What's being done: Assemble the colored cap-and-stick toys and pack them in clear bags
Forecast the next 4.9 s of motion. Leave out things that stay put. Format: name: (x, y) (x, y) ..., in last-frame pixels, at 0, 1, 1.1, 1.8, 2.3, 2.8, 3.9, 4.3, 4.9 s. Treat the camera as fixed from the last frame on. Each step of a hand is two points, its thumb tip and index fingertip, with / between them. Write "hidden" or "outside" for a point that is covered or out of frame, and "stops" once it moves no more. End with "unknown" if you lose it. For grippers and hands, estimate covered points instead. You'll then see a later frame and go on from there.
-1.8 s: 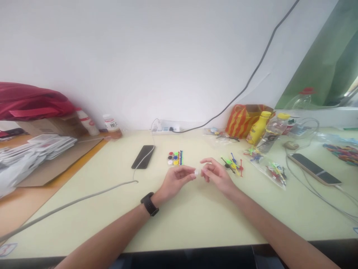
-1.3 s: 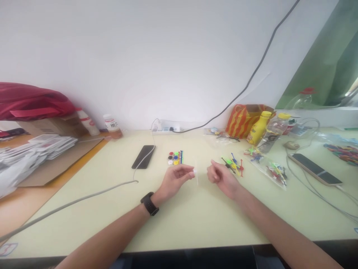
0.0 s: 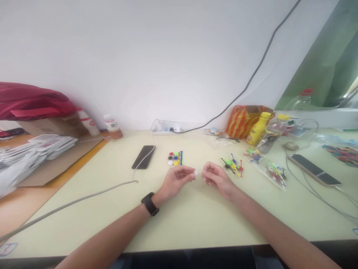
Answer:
right hand: (203, 170)/(207, 175) (206, 168)/(216, 183) (204, 171)/(209, 179) (204, 169)/(201, 169) (201, 174)/(204, 173) (203, 169)/(201, 164) (202, 171)/(201, 163) (206, 166)/(212, 180) (200, 175)/(201, 172)

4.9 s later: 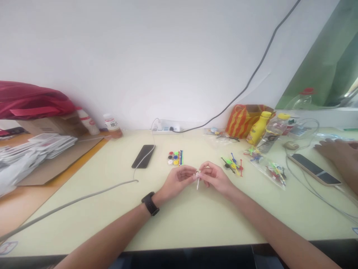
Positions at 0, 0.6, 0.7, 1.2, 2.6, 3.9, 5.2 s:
white cap-and-stick toy: (198, 174) (193, 176) (193, 175) (191, 173) (196, 176) hidden (198, 172)
red cap-and-stick toy: (241, 168) hidden hidden hidden hidden (212, 178) (212, 176)
yellow cap-and-stick toy: (233, 167) (222, 171) (220, 171) (213, 174) (208, 184) (207, 179) (207, 177)
blue cap-and-stick toy: (234, 161) hidden hidden hidden hidden (199, 178) (197, 177)
green cap-and-stick toy: (229, 161) (229, 161) (230, 161) (203, 172) (201, 182) (194, 179) (191, 178)
black cap-and-stick toy: (227, 165) (227, 165) (227, 165) (227, 165) (227, 165) (202, 181) (201, 181)
left hand: (198, 178)/(199, 172) (199, 181)/(198, 176) (199, 180)/(198, 177) (195, 176)/(195, 172) (198, 178)/(199, 173) (202, 188)/(203, 168) (194, 135)/(190, 137)
right hand: (200, 175)/(201, 172) (223, 158)/(226, 151) (226, 160)/(228, 155) (207, 176)/(199, 168) (201, 173)/(200, 173) (204, 169)/(202, 164) (201, 143)/(196, 135)

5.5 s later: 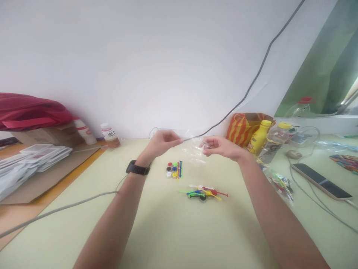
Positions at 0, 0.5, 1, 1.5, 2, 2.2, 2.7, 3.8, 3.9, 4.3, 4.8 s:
small clear plastic bag: (194, 150) (189, 132) (199, 138) (196, 133) (195, 142) (194, 145) (196, 150) (192, 157) (191, 157) (193, 161) (195, 164)
left hand: (184, 141)/(180, 142) (189, 140)/(189, 145) (191, 153)/(189, 151) (190, 150)/(188, 151) (191, 147)/(191, 145) (194, 151)/(193, 154) (194, 156)/(188, 158) (187, 160)/(203, 155) (185, 161)/(203, 156) (193, 172)/(207, 158) (200, 178)/(215, 164)
right hand: (204, 153)/(200, 149) (197, 146)/(199, 144) (200, 151)/(201, 150) (199, 155)/(196, 152) (200, 163)/(199, 161) (200, 153)/(195, 145) (204, 149)/(206, 148) (203, 161)/(189, 160) (204, 160)/(190, 158) (212, 188)/(187, 171) (226, 208)/(181, 172)

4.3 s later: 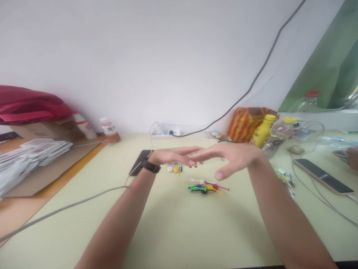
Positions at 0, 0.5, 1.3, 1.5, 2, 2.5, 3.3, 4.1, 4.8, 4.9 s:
white cap-and-stick toy: (201, 181) (201, 181) (201, 181) (201, 181) (201, 181) (201, 182) (208, 135) (200, 149) (180, 158) (179, 158)
small clear plastic bag: (195, 155) (197, 158) (196, 159) (197, 160) (194, 155) (189, 144) (190, 149) stops
left hand: (195, 167)/(209, 153) (202, 173)/(217, 159) (204, 175)/(215, 164) (204, 178)/(212, 166) (190, 164)/(195, 149) (190, 153)/(190, 137) (191, 155)/(194, 146) (194, 154)/(198, 152) (191, 153)/(194, 150) (191, 153)/(194, 150)
right hand: (214, 183)/(188, 166) (228, 203)/(183, 166) (219, 200)/(181, 170) (219, 197)/(185, 167) (213, 165)/(207, 163) (210, 185)/(209, 184) (215, 135)/(212, 134) (203, 145)/(201, 145) (217, 193)/(215, 184) (220, 193)/(217, 184)

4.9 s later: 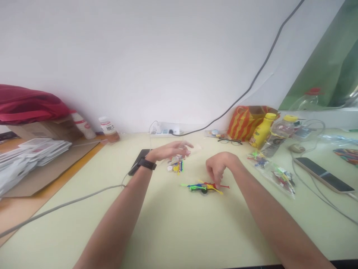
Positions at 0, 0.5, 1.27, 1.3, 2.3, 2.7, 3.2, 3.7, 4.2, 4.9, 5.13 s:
white cap-and-stick toy: (179, 158) (178, 157) (178, 158) (178, 158) (184, 158) (185, 158) (186, 157) (186, 156) (194, 160) (186, 150) (186, 150)
red cap-and-stick toy: (215, 186) (212, 181) (209, 136) (209, 135) (192, 149) (194, 149) (192, 150) (191, 150) (196, 153) (188, 143) (188, 144)
small clear plastic bag: (189, 150) (188, 151) (188, 152) (188, 152) (191, 152) (193, 152) (193, 150) (192, 148) (198, 150) (193, 137) (193, 139)
left hand: (190, 153)/(194, 149) (189, 151)/(194, 149) (189, 153)/(194, 151) (189, 153)/(194, 151) (194, 152)/(200, 150) (196, 153)/(202, 149) (196, 151)/(202, 148) (199, 153)/(199, 155) (196, 143)/(207, 155) (195, 145)/(193, 146) (196, 148)/(193, 146)
right hand: (220, 192)/(217, 183) (222, 184)/(218, 179) (214, 137)/(216, 136) (215, 135)/(216, 134) (202, 145)/(197, 148) (204, 144)/(200, 144) (202, 142)/(200, 142) (196, 141)/(197, 150) (213, 135)/(209, 137) (218, 189)/(212, 182) (215, 188)/(213, 182)

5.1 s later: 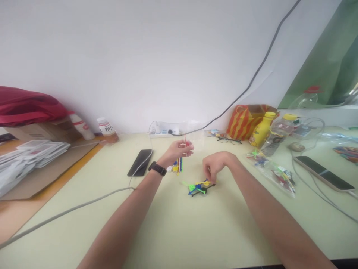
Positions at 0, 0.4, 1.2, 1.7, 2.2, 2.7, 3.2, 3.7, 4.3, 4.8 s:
white cap-and-stick toy: (186, 150) (189, 148) (195, 156) (198, 158) hidden hidden hidden (200, 158) stops
red cap-and-stick toy: (187, 144) (192, 148) (199, 160) (203, 161) hidden hidden hidden (202, 162) stops
yellow cap-and-stick toy: (206, 184) (208, 164) (211, 134) (202, 155) (201, 153) (201, 151) (200, 152) stops
blue cap-and-stick toy: (199, 186) (199, 186) (199, 186) (199, 186) (199, 186) (199, 186) (198, 184) (203, 146) (202, 134) (208, 127)
small clear plastic bag: (192, 138) (196, 143) (201, 150) (203, 153) (201, 159) (202, 154) (202, 151) (202, 157) (204, 154) (204, 153)
left hand: (195, 147)/(193, 146) (199, 153)/(197, 148) (204, 163)/(202, 157) (204, 165)/(204, 157) (204, 171)/(203, 162) (205, 157)/(204, 155) (205, 158)/(204, 149) (205, 165)/(204, 159) stops
right hand: (215, 188)/(213, 182) (215, 169)/(216, 168) (218, 132)/(213, 132) (208, 143)/(204, 142) (211, 170)/(208, 171) (212, 172)/(205, 173) (207, 193)/(205, 185) (210, 147)/(209, 152) (209, 137)/(209, 141) unknown

